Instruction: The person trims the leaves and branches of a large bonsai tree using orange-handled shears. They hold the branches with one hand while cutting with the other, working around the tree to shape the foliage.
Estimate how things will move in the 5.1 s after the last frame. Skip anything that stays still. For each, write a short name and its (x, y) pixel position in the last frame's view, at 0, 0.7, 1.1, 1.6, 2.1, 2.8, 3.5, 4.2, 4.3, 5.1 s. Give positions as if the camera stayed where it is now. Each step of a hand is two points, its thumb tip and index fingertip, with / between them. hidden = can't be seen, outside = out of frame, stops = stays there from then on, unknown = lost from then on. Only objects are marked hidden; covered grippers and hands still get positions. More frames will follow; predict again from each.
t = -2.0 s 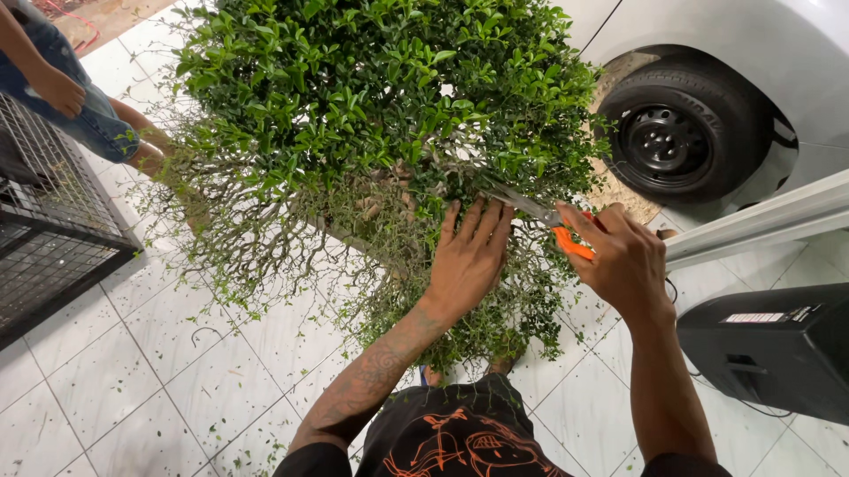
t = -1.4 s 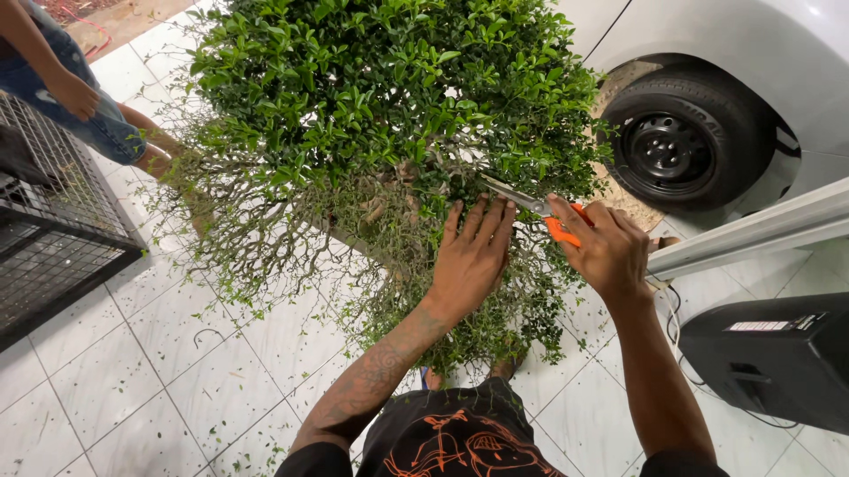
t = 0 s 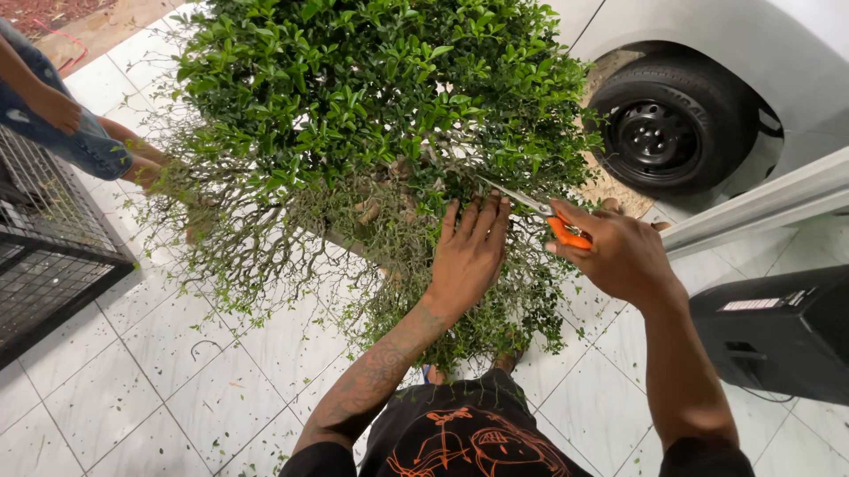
orange-handled shears: (547, 212) (547, 201) (548, 205) (563, 229) (547, 221) (543, 218) (549, 213) (553, 215) (551, 214) (544, 216)
right hand: (557, 245)/(554, 199) (556, 232)/(557, 183) (567, 234)/(556, 192) (575, 266)/(572, 217) (559, 249)/(556, 212) (553, 245)/(551, 208) (568, 230)/(562, 205) (564, 239)/(564, 205) (563, 241)/(560, 206) (549, 247)/(546, 204)

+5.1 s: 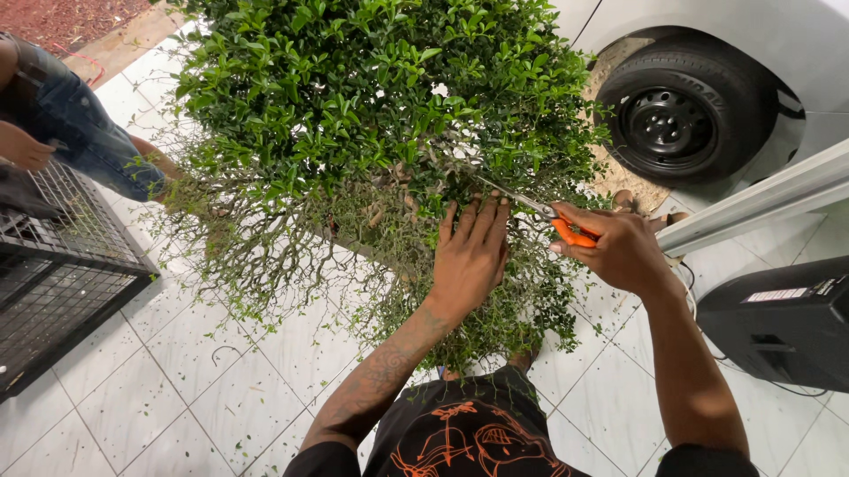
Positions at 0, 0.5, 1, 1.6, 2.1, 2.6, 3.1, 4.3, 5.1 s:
orange-handled shears: (548, 213) (548, 213) (550, 209) (548, 206) (549, 204) (563, 226) (556, 221) stops
right hand: (555, 245)/(550, 201) (556, 244)/(552, 201) (569, 232)/(561, 197) (568, 224)/(556, 193) (563, 224)/(563, 190) (568, 259)/(569, 217) (567, 254)/(567, 213) (582, 250)/(575, 210) (579, 247)/(574, 206)

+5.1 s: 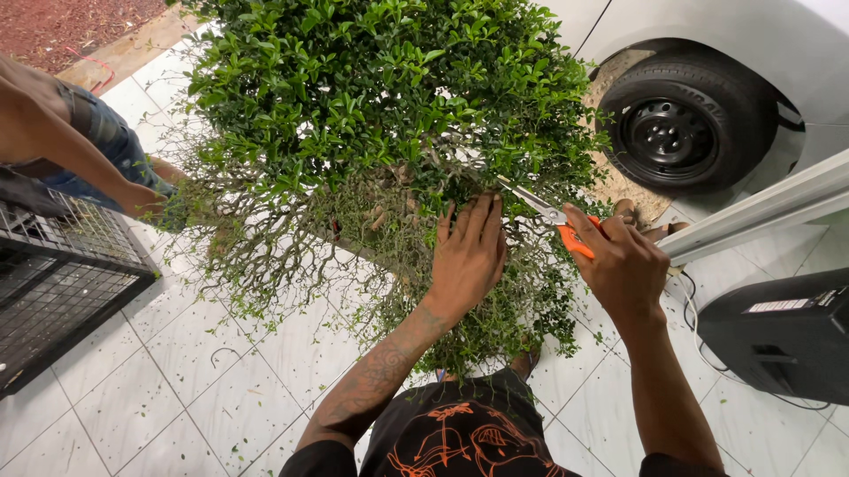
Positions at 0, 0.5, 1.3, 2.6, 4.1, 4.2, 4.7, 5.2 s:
orange-handled shears: (557, 217) (556, 218) (559, 219) (573, 226) (562, 233) (565, 228) (566, 221) (572, 226)
left hand: (502, 231)/(500, 199) (501, 232)/(499, 201) (502, 231)/(500, 200) (518, 224)/(508, 187) (530, 236)/(509, 170) stops
right hand: (578, 249)/(573, 208) (577, 250)/(572, 209) (578, 248)/(572, 207) (577, 261)/(584, 214) (559, 264)/(577, 220) (566, 260)/(582, 213) (573, 260)/(581, 211) (564, 259)/(585, 212)

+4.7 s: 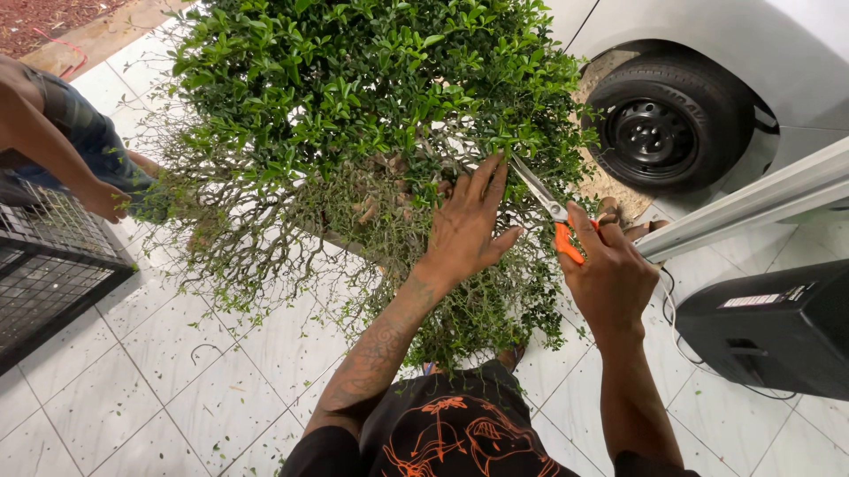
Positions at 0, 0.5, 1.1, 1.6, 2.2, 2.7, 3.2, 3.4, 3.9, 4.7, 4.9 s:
orange-handled shears: (558, 213) (564, 219) (567, 213) (557, 208) (557, 201) (557, 202) (562, 212) (556, 207) (583, 213) (555, 212) (553, 206)
left hand: (516, 229)/(505, 164) (518, 229)/(501, 166) (521, 222)/(498, 163) (525, 223)/(497, 164) (523, 222)/(496, 164) (525, 222)/(498, 165) (520, 225)/(497, 168) (518, 229)/(498, 170) (514, 236)/(520, 178) (507, 227)/(510, 200) (508, 227)/(510, 200)
right hand: (564, 252)/(574, 203) (556, 251)/(578, 205) (566, 245)/(581, 202) (563, 238)/(569, 196) (569, 228)/(574, 192) (569, 227)/(574, 192) (549, 242)/(570, 200) (541, 243)/(562, 199) (560, 240)/(590, 196) (561, 250)/(564, 204) (564, 243)/(563, 196)

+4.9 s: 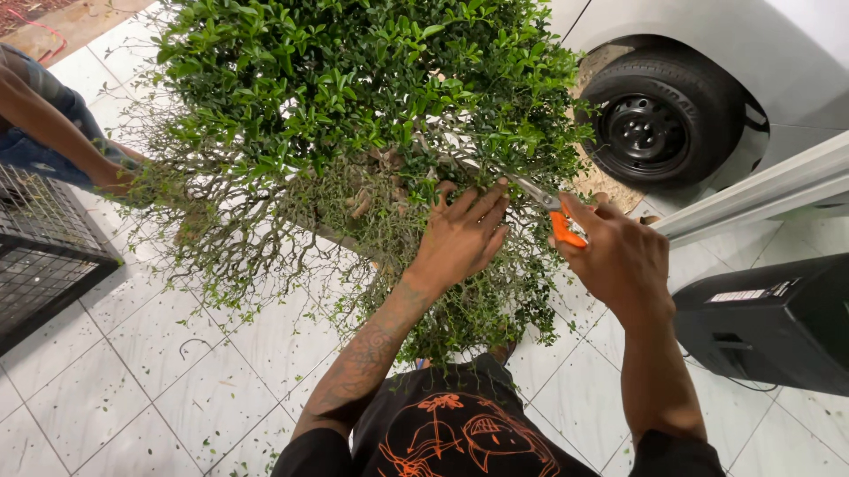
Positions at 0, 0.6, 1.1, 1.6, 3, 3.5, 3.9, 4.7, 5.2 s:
orange-handled shears: (552, 203) (553, 195) (559, 204) (546, 196) (547, 152) (538, 147) (543, 138) (529, 136) (520, 138)
right hand: (563, 241)/(562, 193) (555, 234)/(561, 188) (561, 243)/(568, 196) (547, 236)/(556, 186) (582, 176)/(564, 144) (570, 168)/(595, 145) (575, 156)/(614, 135) (551, 153)/(622, 146) (545, 159)/(595, 144)

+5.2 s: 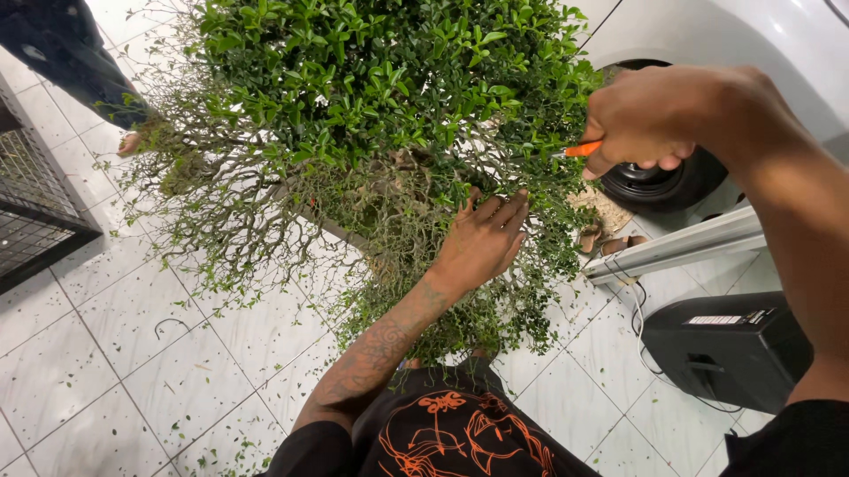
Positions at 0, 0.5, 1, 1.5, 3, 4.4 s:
orange-handled shears: (562, 154) (597, 211) (577, 221) (576, 220) (591, 243) (577, 257)
left hand: (521, 238)/(524, 205) (521, 235)/(526, 208) (525, 235)/(530, 208) (523, 233)/(529, 206) (510, 216)/(512, 209) (536, 202)/(535, 201)
right hand: (585, 177)/(639, 168) (614, 246)/(611, 201) (606, 249)/(588, 208) (599, 248)/(585, 207) (580, 269)/(597, 234) (560, 280)/(584, 250)

